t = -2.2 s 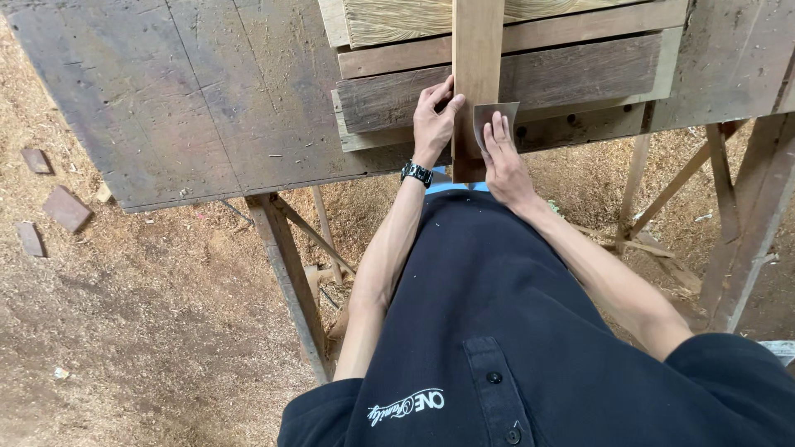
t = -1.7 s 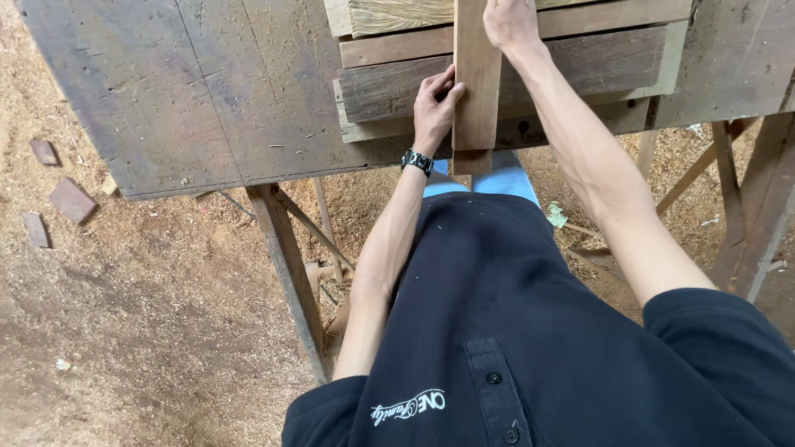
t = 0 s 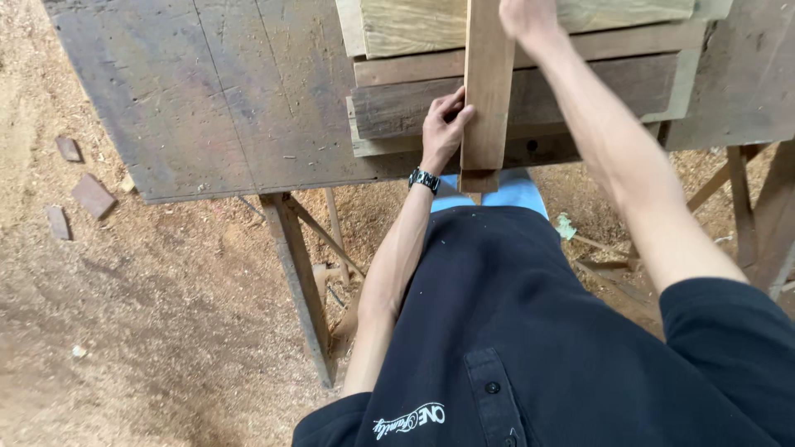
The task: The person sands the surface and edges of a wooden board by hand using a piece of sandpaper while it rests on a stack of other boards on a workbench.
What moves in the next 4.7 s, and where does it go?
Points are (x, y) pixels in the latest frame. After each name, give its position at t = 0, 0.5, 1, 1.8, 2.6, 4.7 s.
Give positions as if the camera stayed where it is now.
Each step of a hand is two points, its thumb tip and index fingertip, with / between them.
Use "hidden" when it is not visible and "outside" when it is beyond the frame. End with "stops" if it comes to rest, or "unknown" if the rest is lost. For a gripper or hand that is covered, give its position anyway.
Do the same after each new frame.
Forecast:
dark piece of sandpaper: hidden (509, 134) (505, 99) (499, 41) (498, 41) (505, 33)

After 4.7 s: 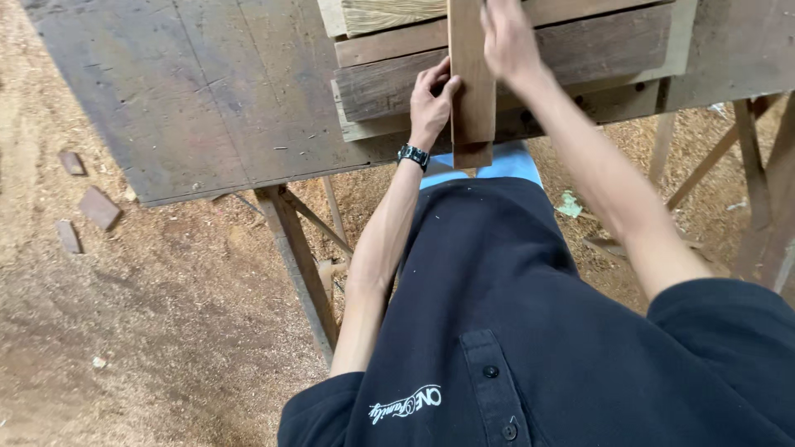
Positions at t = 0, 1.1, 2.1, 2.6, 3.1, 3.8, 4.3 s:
light brown wooden board with tenon ends: (470, 56) (475, 60) (474, 45) (478, 46) (469, 63) (465, 77) (467, 75)
dark piece of sandpaper: (484, 7) (499, 109) (496, 97) outside (553, 78) (546, 88) (530, 87)
left hand: (457, 81)/(449, 59) (459, 80)/(448, 59) (460, 80)/(450, 59) (462, 76)/(453, 55) (491, 125)/(438, 72) (489, 133)/(428, 82) (484, 131)/(449, 88)
right hand: (489, 13)/outside (491, 135)/(489, 104) (488, 125)/(486, 98) outside (574, 78)/(563, 70) (558, 88)/(551, 85) (536, 92)/(527, 91)

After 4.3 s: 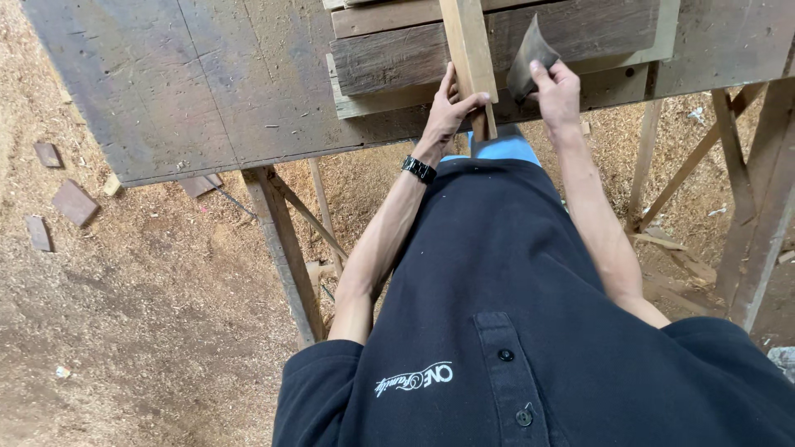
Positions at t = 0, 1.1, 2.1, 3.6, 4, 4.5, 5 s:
light brown wooden board with tenon ends: (470, 47) (469, 14) (458, 1) outside outside outside outside
dark piece of sandpaper: (530, 58) (489, 49) outside outside outside outside outside
left hand: (486, 100)/(450, 64) (468, 52)/(459, 27) (465, 50)/(448, 20) (486, 44)/(446, 17) (467, 40)/(436, 15) (485, 53)/(443, 21) (467, 37)/(435, 11)
right hand: (536, 63)/(527, 63) (485, 85)/(478, 55) outside (447, 5)/outside outside (457, 29)/outside outside

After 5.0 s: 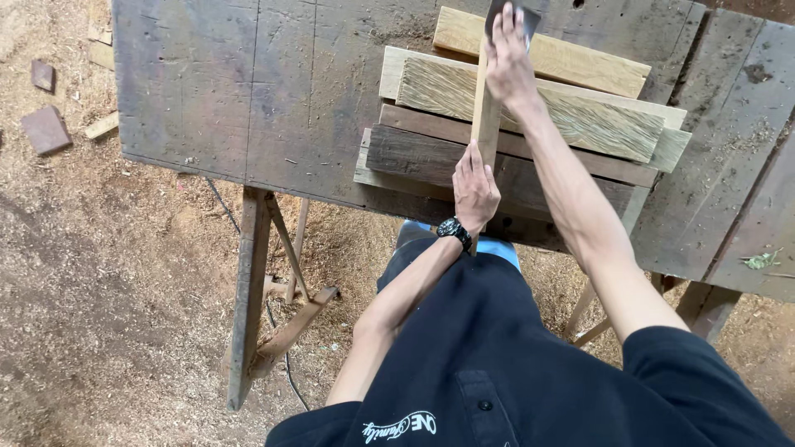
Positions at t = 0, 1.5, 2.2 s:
light brown wooden board with tenon ends: (486, 122) (490, 140) (493, 129)
dark piece of sandpaper: (513, 22) (513, 120) hidden
right hand: (489, 38)/(498, 8) (499, 140)/(496, 121) (509, 61)/(514, 56)

